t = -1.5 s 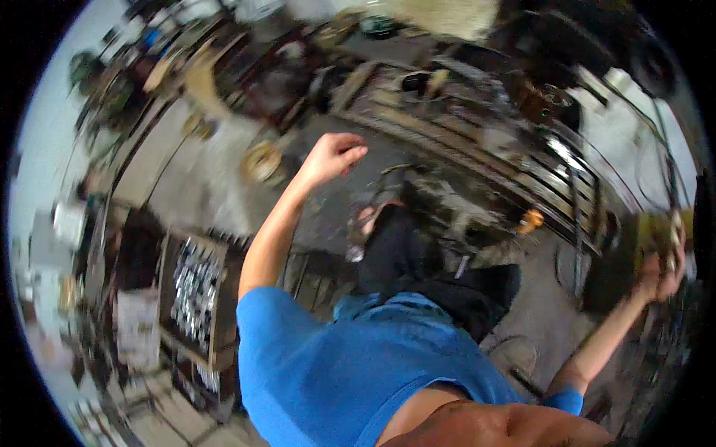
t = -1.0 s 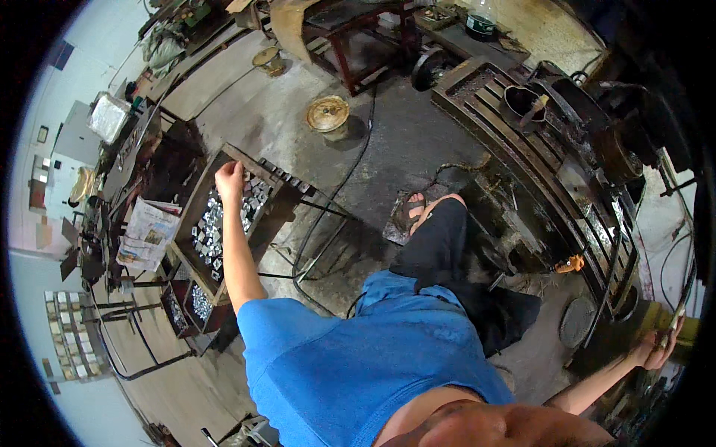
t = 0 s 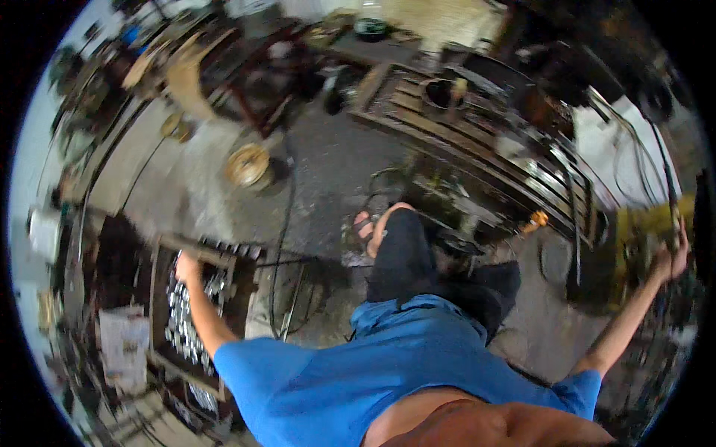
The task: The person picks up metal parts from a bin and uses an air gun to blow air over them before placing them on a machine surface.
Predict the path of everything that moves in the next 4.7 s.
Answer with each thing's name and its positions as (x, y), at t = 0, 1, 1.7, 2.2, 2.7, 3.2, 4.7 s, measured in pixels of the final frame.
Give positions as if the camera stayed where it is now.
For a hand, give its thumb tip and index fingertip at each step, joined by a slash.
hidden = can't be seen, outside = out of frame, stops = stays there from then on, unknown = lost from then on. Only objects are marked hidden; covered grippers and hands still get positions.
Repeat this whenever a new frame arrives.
orange air gun: (536, 221) (536, 221) (551, 225) (340, 213) (345, 213) (491, 192) (534, 215)
small square metal part: hidden (166, 219) (262, 169) (291, 182) (305, 184) (328, 165) (509, 148)
left hand: (195, 252)/(189, 255) (156, 222)/(161, 221) (259, 163)/(261, 165) (279, 179)/(282, 185) (292, 182)/(294, 187) (318, 157)/(322, 161) (506, 150)/(508, 140)

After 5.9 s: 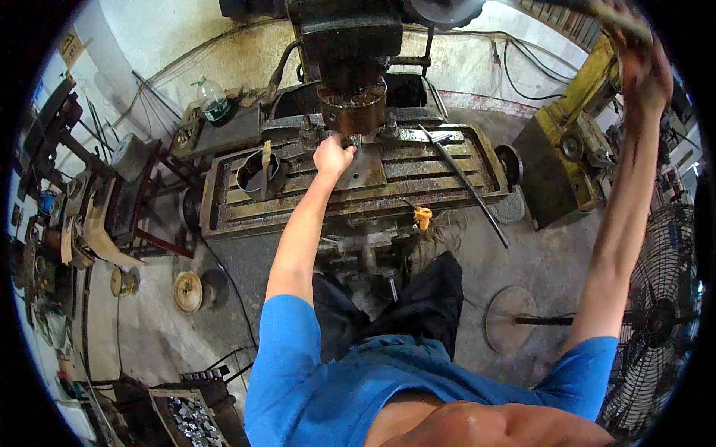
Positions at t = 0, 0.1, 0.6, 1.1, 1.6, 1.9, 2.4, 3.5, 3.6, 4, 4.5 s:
machine feed lever with pale handle: (587, 7) (592, 50) (581, 76) (557, 95) (554, 91) (556, 87) (556, 91) (538, 108) (537, 108) (536, 106) (547, 99)
oil brush: (266, 165) (266, 165) (266, 165) (266, 165) (265, 164) (253, 168) (321, 149) (347, 161) stops
left hand: (354, 148)/(342, 141) (355, 149)/(340, 146) (353, 150)/(338, 152) (353, 151)/(339, 151) (276, 187)/(255, 169) (249, 181)/(244, 177) (318, 152)/(317, 150) (325, 170)/(327, 170) stops
right hand: (656, 69)/(640, 39) (649, 100)/(633, 64) (618, 128)/(612, 111) (589, 156)/(591, 145) (587, 154)/(590, 143) (591, 150)/(591, 136) (588, 154)/(589, 141) (562, 169)/(562, 169) (560, 170)/(560, 170) (562, 169)/(560, 167) (575, 160)/(576, 156)

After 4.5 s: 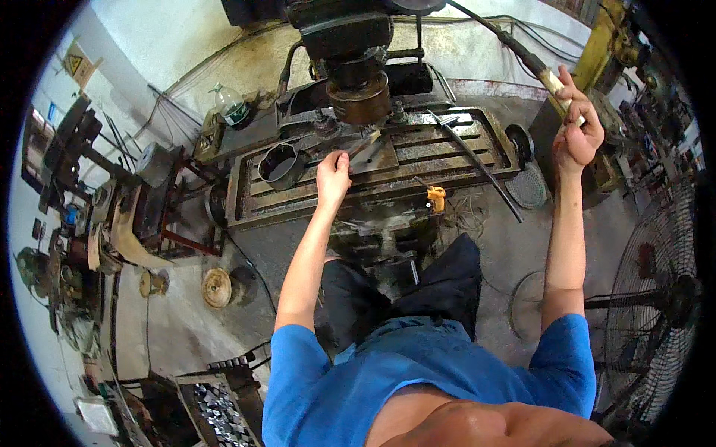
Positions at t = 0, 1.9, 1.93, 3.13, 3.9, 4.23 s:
orange air gun: (435, 197) (436, 196) (439, 195) (395, 157) (317, 307) (344, 278)
machine feed lever with pale handle: (538, 68) hidden hidden outside hidden hidden
oil brush: (365, 144) (284, 153) (287, 151) (284, 159) stops
left hand: (346, 154)/(347, 155) (287, 172)/(284, 169) (288, 171)/(284, 168) (245, 226)/(241, 224) (228, 324)/(224, 314) (204, 401)/(197, 402)
right hand: (570, 123)/(571, 118) (440, 214)/(435, 206) (438, 213)/(434, 206) (416, 174)/(425, 166) (346, 304)/(345, 293) (371, 279)/(360, 269)

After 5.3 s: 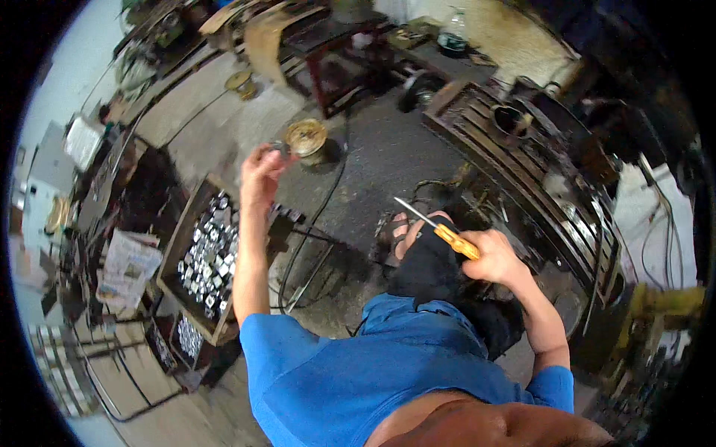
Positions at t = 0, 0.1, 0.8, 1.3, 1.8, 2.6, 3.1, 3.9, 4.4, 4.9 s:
orange air gun: (455, 241) (460, 231) (578, 243) (578, 245) (560, 261) stops
small square metal part: (280, 150) (344, 142) (563, 175) (550, 179) (559, 177) (559, 169) stops
left hand: (277, 155)/(276, 144) (340, 145)/(337, 132) (552, 185)/(558, 181) (546, 186)/(551, 179) (554, 179)/(557, 174) (560, 177)/(558, 165) stops
right hand: (473, 265)/(465, 244) (475, 259)/(467, 237) (572, 267)/(574, 268) (570, 264)/(567, 259) (553, 275)/(554, 275) unknown

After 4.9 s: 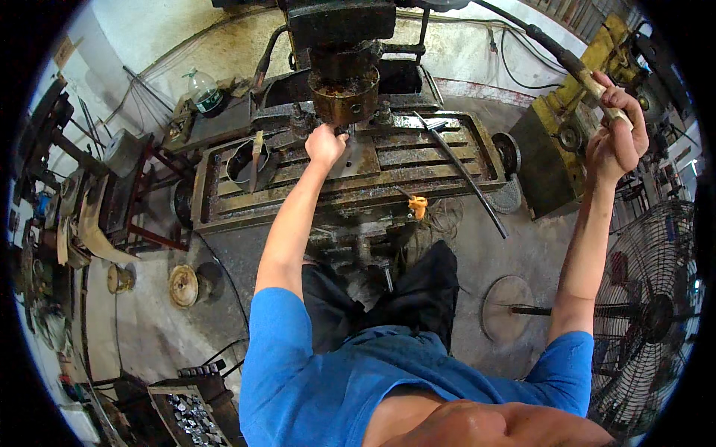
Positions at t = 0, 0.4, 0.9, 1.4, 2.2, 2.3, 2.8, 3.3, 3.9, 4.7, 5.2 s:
machine feed lever with pale handle: (574, 65) (574, 70) (565, 72) (561, 81) (578, 98) (575, 95) (551, 75) (540, 72) (559, 84) (563, 71) outside
small square metal part: (342, 131) (341, 131) (340, 132) (341, 132) (312, 161) (293, 183) (168, 396) hidden hidden hidden hidden
small square metal part: hidden hidden hidden hidden hidden hidden hidden hidden hidden (183, 281) (327, 227)
left hand: (347, 137)/(332, 136) (345, 137)/(332, 137) (345, 137)/(334, 135) (349, 136)/(333, 139) (316, 170)/(311, 152) (297, 190)/(294, 174) (166, 391)/(166, 389) (176, 402)/(170, 404) (177, 399)/(169, 401) (177, 285)/(178, 268) (324, 219)/(330, 213)
right hand: (615, 122)/(610, 97) (611, 125)/(607, 102) (611, 129)/(605, 105) (597, 146)/(595, 123) (580, 131)/(578, 105) unknown

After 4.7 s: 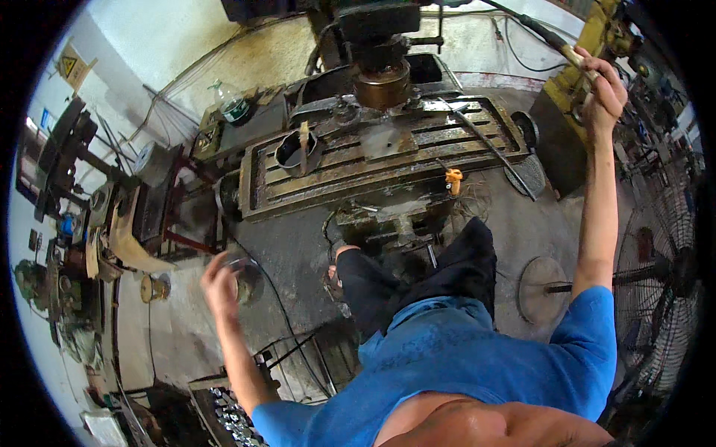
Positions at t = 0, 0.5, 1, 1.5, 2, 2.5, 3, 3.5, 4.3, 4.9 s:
orange air gun: (453, 179) (453, 179) (453, 179) (450, 179) (420, 147) (440, 174) (474, 150) (452, 181) stops
machine feed lever with pale handle: (556, 42) outside outside outside outside outside hidden hidden outside (565, 33)
small square metal part: (234, 265) (374, 201) (384, 196) (376, 199) (369, 201) (357, 188) (385, 133) (383, 133) (375, 119) (377, 120)
left hand: (228, 269)/(228, 254) (372, 194)/(376, 189) (375, 191)/(382, 185) (383, 202)/(382, 189) (371, 205)/(367, 190) (368, 191)/(359, 179) (389, 141)/(378, 134) (381, 136)/(380, 129) (379, 125)/(368, 119) (382, 126)/(371, 123)
right hand: (600, 76)/(587, 63) outside (473, 203)/(468, 191) (448, 198)/(447, 193) (438, 162)/(442, 156) (463, 184)/(466, 178) (468, 166)/(454, 157) (460, 190)/(460, 184) unknown

